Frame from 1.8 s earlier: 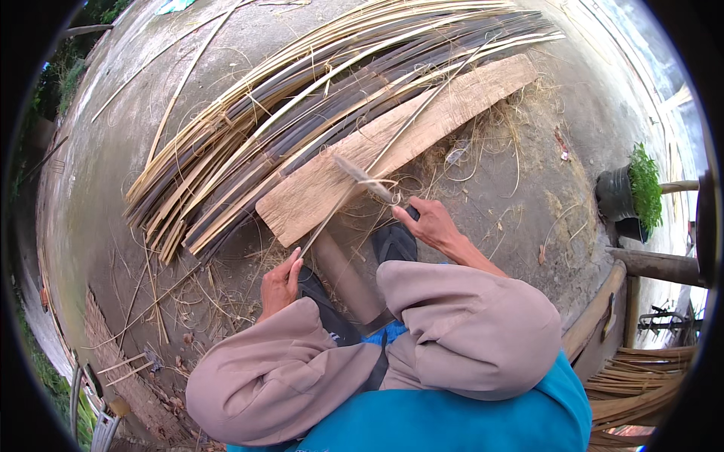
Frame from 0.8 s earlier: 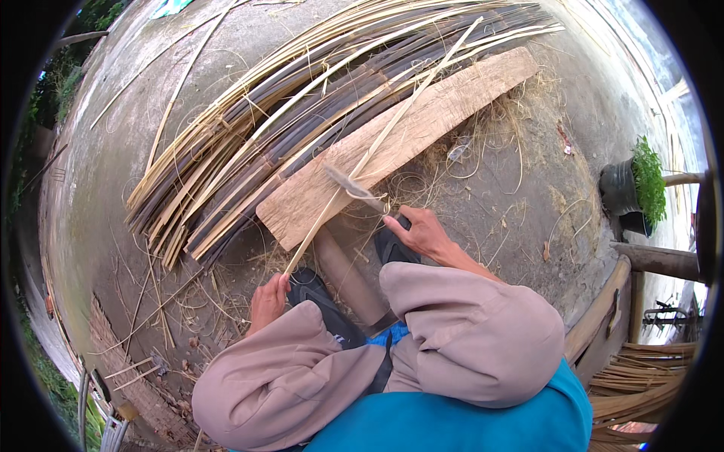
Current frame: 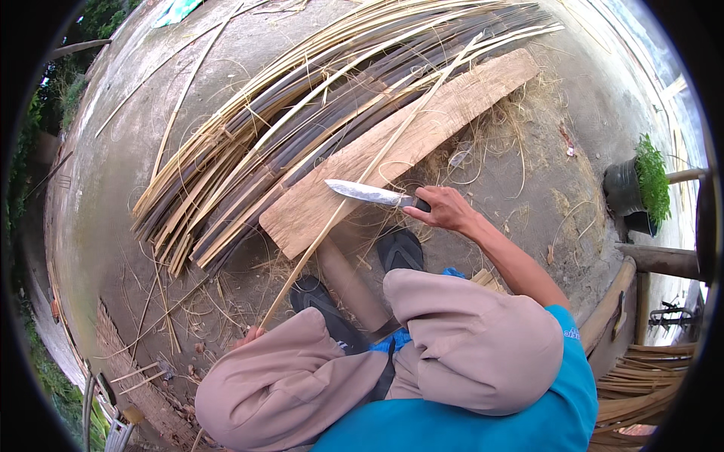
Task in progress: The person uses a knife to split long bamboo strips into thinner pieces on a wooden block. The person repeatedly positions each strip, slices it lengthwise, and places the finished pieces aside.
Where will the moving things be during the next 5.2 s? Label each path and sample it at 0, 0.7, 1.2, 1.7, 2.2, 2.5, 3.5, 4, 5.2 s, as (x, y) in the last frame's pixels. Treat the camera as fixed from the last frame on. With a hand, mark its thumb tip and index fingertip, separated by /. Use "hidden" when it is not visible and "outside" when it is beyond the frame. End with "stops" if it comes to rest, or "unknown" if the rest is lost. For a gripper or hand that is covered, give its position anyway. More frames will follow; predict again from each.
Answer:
knife with black handle: (382, 195) (429, 156) (425, 163) (387, 200) (395, 187) (448, 146) (481, 137) (387, 192) (451, 132)
thin bamboo strip: (337, 212) (357, 204) (328, 227) (336, 227) (318, 243) (314, 245) (308, 250) (316, 249) (292, 275)
left hand: (265, 326)/(264, 338) (293, 286)/(289, 306) (253, 337)/(258, 347) (316, 255)/(313, 275) (274, 292)/(270, 311) (274, 293)/(275, 307) (265, 295)/(260, 314) (307, 262)/(302, 278) (277, 299)/(270, 312)
right hand: (410, 198)/(429, 193) (432, 182)/(449, 194) (436, 173)/(450, 192) (402, 228)/(414, 241) (416, 204)/(437, 205) (450, 154)/(462, 175) (475, 144)/(483, 165) (407, 213)/(426, 208) (448, 157)/(463, 162)

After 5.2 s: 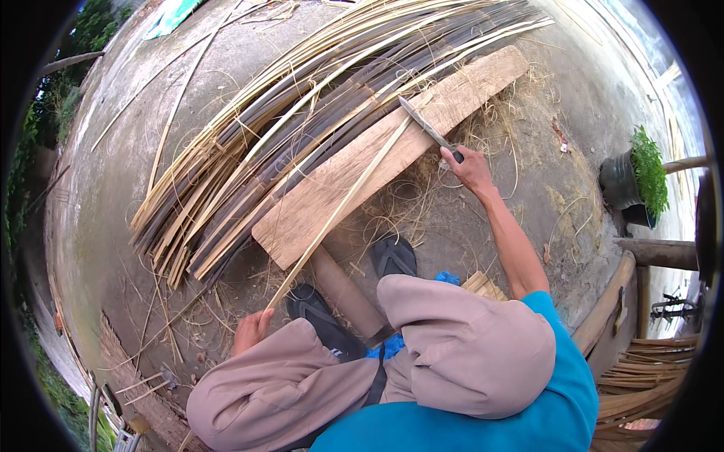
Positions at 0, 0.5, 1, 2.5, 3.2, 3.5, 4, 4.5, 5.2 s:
knife with black handle: (434, 134) (389, 191) (473, 149) (460, 131) (477, 144) (357, 228) (401, 172) (413, 150) (421, 140)
thin bamboo strip: (285, 286) (292, 279) (309, 251) (306, 247) (309, 238) (312, 244) (298, 261) (290, 282) (293, 285)
left hand: (272, 310)/(266, 323) (268, 316)/(262, 330) (293, 278)/(290, 269) (275, 277)/(274, 271) (291, 268)/(288, 295) (306, 258)/(301, 270) (282, 297)/(276, 308) (268, 327)/(263, 332) (279, 309)/(272, 300)
right hand: (433, 160)/(449, 164) (417, 182)/(439, 182) (472, 154)/(455, 171) (454, 142)/(466, 157) (477, 145)/(468, 167) (379, 245)/(399, 240) (415, 191)/(436, 199) (432, 158)/(453, 167) (429, 160)/(445, 174)

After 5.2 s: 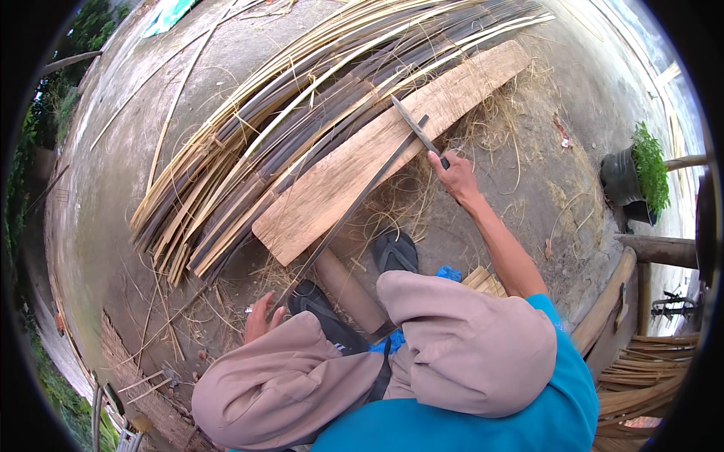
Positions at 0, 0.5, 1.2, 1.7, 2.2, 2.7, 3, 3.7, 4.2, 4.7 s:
knife with black handle: (422, 136) (375, 217) (439, 156) (448, 163) (391, 177) (441, 146) (444, 159) stops
thin bamboo strip: (294, 281) (318, 248) (320, 252) (312, 258) (307, 263) (227, 345) (186, 356) (179, 357) (164, 317) (167, 326)
left hand: (281, 306)/(274, 297) (314, 258)/(312, 248) (315, 258)/(313, 251) (308, 259)/(311, 273) (305, 262)/(301, 282) (303, 273)/(299, 297) (243, 300)/(245, 302) (238, 308)/(235, 302) (196, 288)/(200, 291) (207, 273)/(214, 281)
right hand: (430, 155)/(446, 170) (398, 228)/(413, 232) (437, 174)/(445, 190) (439, 169)/(437, 191) (416, 182)/(436, 190) (434, 146)/(439, 127) (376, 186)/(394, 185) (321, 258)/(326, 257) (343, 249)/(352, 255) (345, 258)/(354, 261)

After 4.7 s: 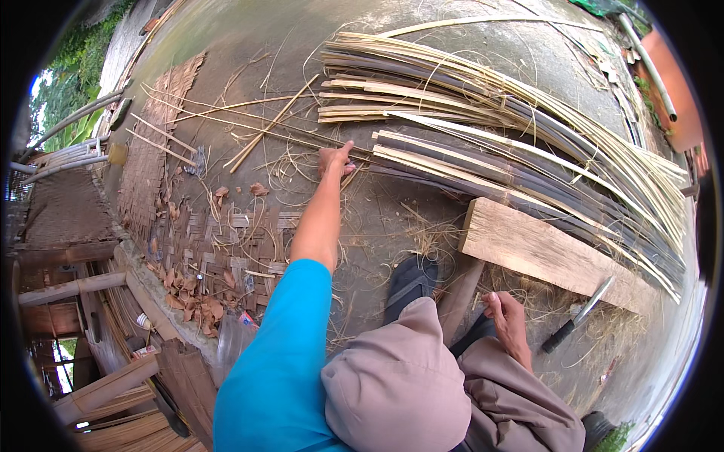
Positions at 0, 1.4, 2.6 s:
long bamboo strip with dark skin: (545, 155) (560, 168) (606, 122)
left hand: (351, 143)/(344, 154) (454, 130)/(439, 123) (525, 122)/(512, 108)
right hand: (493, 294)/(486, 299) (557, 324)/(568, 326) (568, 326)/(561, 321)

